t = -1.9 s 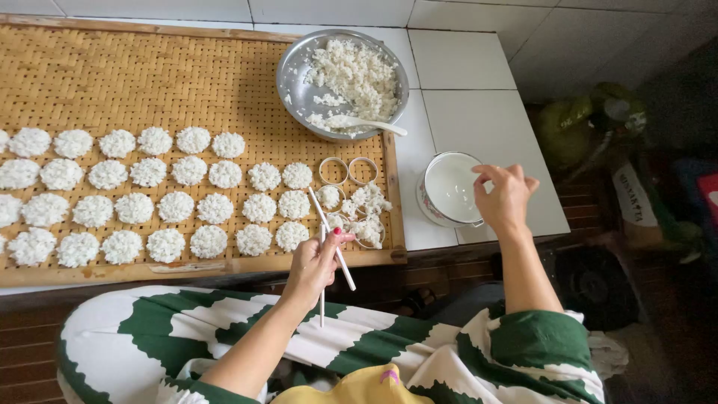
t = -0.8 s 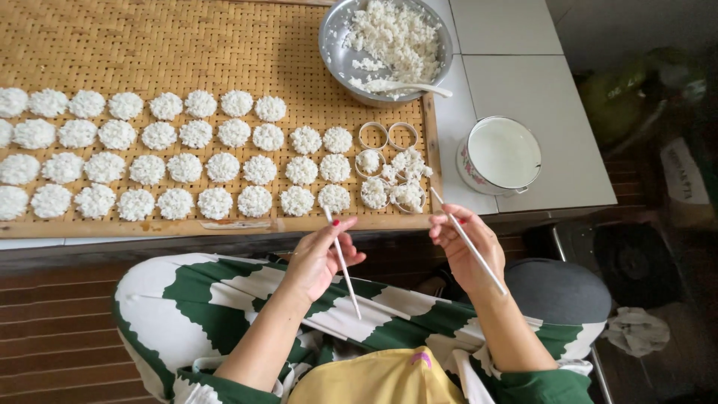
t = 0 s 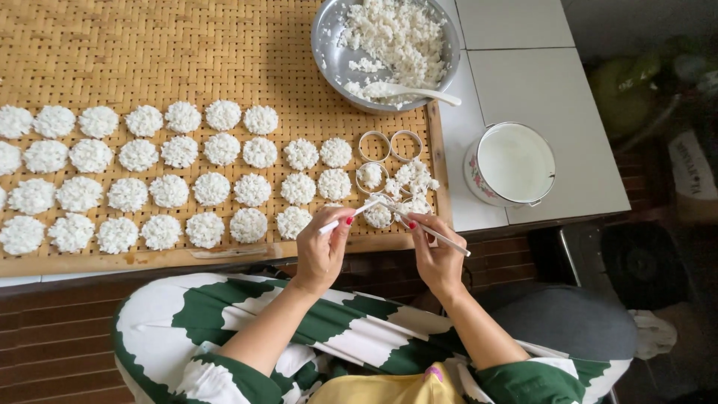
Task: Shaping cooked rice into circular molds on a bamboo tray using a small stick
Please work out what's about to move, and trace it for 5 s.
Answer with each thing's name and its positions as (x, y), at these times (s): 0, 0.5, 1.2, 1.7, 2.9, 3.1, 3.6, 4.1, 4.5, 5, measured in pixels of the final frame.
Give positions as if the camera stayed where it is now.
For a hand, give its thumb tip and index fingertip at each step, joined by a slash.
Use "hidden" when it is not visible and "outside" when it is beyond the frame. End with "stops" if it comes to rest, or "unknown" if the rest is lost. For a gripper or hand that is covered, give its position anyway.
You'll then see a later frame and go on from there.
white chopstick: (349, 217) (364, 214) (371, 213) (367, 215) (345, 210) (344, 209) (343, 206) (347, 218) (343, 221) (350, 225)
white chopstick: (429, 230) (448, 235) (445, 244) (436, 249) (422, 232) (423, 232) (410, 226) (417, 236) (434, 240) (420, 241)
left hand: (349, 218)/(355, 209) (367, 220)/(374, 212) (374, 211)/(379, 211) (370, 215)/(376, 213) (346, 207)/(351, 209) (345, 205)/(352, 208) (345, 203)/(351, 202) (350, 215)/(355, 216) (345, 215)/(351, 219) (356, 219)/(357, 222)
right hand: (409, 221)/(405, 214) (436, 224)/(433, 225) (428, 227)/(424, 227) (425, 234)/(419, 233) (408, 221)/(405, 222) (415, 223)/(407, 220) (402, 219)/(397, 217) (406, 228)/(400, 226) (426, 231)/(416, 234) (410, 232)/(403, 233)

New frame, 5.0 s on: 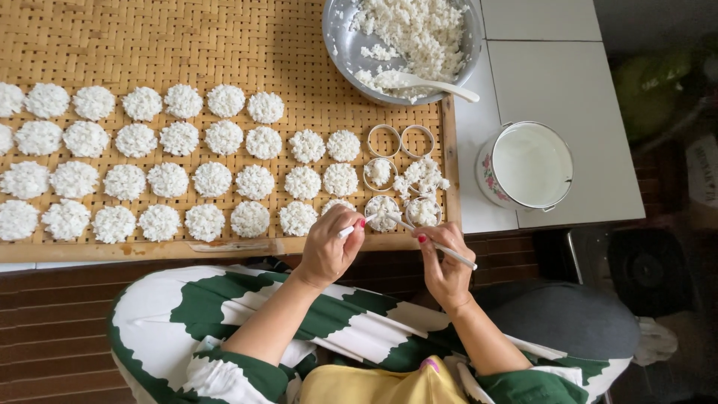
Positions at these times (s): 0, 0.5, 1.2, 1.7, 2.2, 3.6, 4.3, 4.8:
white chopstick: (432, 242) (443, 240) (438, 244) (437, 245) (421, 242) (439, 237) (446, 241) (442, 243)
left hand: (364, 218)/(365, 221) (363, 222)/(367, 225) (373, 224)/(376, 225) (355, 218)/(361, 223) (349, 214)/(354, 220) (362, 220)/(367, 222) (366, 218)/(370, 220) (368, 219)/(371, 221)
right hand: (421, 233)/(414, 233) (434, 233)/(427, 237) (428, 234)/(421, 238) (427, 234)/(419, 238) (408, 232)/(401, 235) (431, 227)/(423, 229) (440, 231)/(430, 235) (430, 233)/(422, 237)

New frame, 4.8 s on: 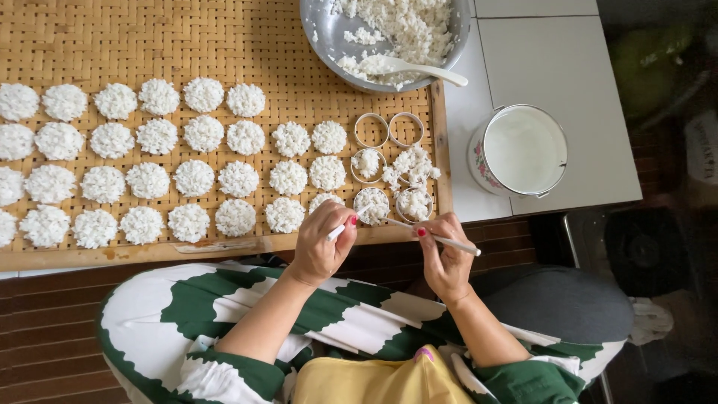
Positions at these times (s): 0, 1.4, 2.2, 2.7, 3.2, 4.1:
white chopstick: (350, 221) (340, 188) (381, 213) (372, 199) (378, 213) (390, 209)
white chopstick: (433, 236) (414, 200) (456, 212) (449, 194) (465, 206) (471, 209)
left hand: (354, 215)/(358, 217) (338, 180)/(346, 183) (384, 207)/(388, 212) (374, 193)/(377, 196) (382, 210)/(385, 212) (395, 204)/(397, 206)
right hand: (420, 227)/(413, 231) (402, 194)/(397, 192) (447, 201)/(439, 209) (439, 183)/(429, 191) (458, 196)/(447, 203) (463, 201)/(454, 208)

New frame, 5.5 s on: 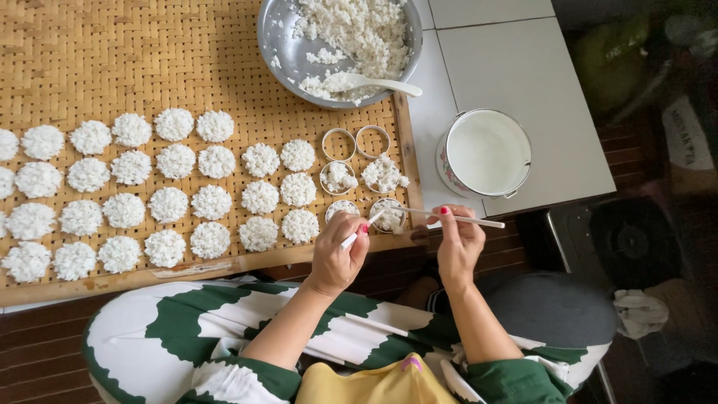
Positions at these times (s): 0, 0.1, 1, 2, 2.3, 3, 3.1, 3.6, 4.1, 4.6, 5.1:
white chopstick: (362, 229) (362, 228) (368, 233) (364, 234) (362, 236) (357, 238) (358, 236) (355, 237) (348, 236) (353, 239) (356, 241)
left hand: (364, 224)/(370, 227) (364, 223)/(369, 226) (371, 230)/(372, 232) (369, 228)/(369, 232) (364, 230)/(369, 234) (358, 234)/(364, 236) (360, 232)/(365, 234) (356, 233)/(363, 236) (346, 232)/(355, 234) (353, 232)/(361, 237) (358, 234)/(364, 236)

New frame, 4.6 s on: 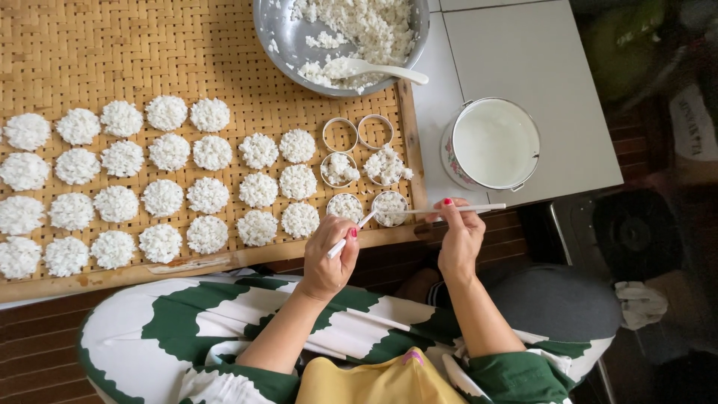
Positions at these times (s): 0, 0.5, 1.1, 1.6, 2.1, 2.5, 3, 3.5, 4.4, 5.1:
white chopstick: (352, 233) (355, 236) (360, 235) (345, 224) (336, 218) (310, 208) (342, 192) (356, 196) (340, 191) (352, 190)
white chopstick: (449, 210) (450, 210) (464, 204) (435, 197) (424, 194) (413, 198) (436, 182) (437, 199) (398, 211) (431, 190)
left hand: (353, 227)/(360, 231) (358, 228)/(364, 231) (361, 233)/(368, 232) (347, 222)/(353, 220) (337, 217)/(345, 214) (310, 207)/(318, 202) (347, 189)/(351, 186) (361, 194)/(365, 192) (344, 186)/(347, 187) (354, 185)/(360, 186)
right hand: (447, 196)/(435, 208) (450, 198)/(439, 208) (464, 193)/(454, 204) (431, 187)/(420, 194) (417, 191)/(413, 191) (400, 189)/(394, 192) (425, 177)/(422, 176) (426, 190)/(421, 189) (384, 198)/(379, 196) (423, 180)/(416, 179)

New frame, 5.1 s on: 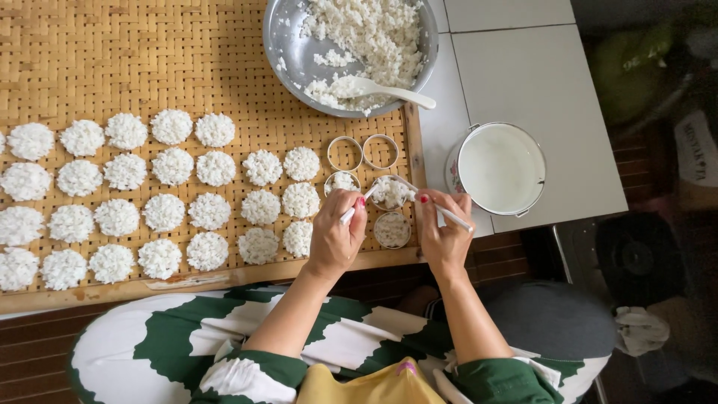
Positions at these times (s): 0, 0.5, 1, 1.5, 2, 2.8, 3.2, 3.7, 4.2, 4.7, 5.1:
white chopstick: (359, 203) (395, 207) (377, 208) (374, 211) (394, 218) (354, 216) (350, 215) (352, 219) (352, 217) (354, 210) (358, 205)
white chopstick: (435, 205) (453, 221) (435, 229) (452, 218) (460, 215) (448, 213) (431, 214) (423, 216) (424, 216) (432, 219) (444, 209)
left hand: (361, 198)/(366, 200) (404, 203)/(405, 201) (381, 205)/(383, 204) (376, 209)/(381, 210) (400, 216)/(400, 216) (355, 211)/(361, 213) (349, 213)/(356, 212) (353, 215)/(360, 214) (352, 214)/(359, 213) (356, 206)/(362, 208) (359, 201)/(367, 203)
right hand: (427, 196)/(420, 194) (446, 209)/(440, 217) (423, 214)/(419, 216) (450, 210)/(437, 210) (453, 204)/(441, 213) (442, 204)/(432, 209) (426, 207)/(417, 207) (413, 209)/(407, 211) (414, 209)/(408, 212) (426, 211)/(417, 211) (441, 198)/(431, 200)

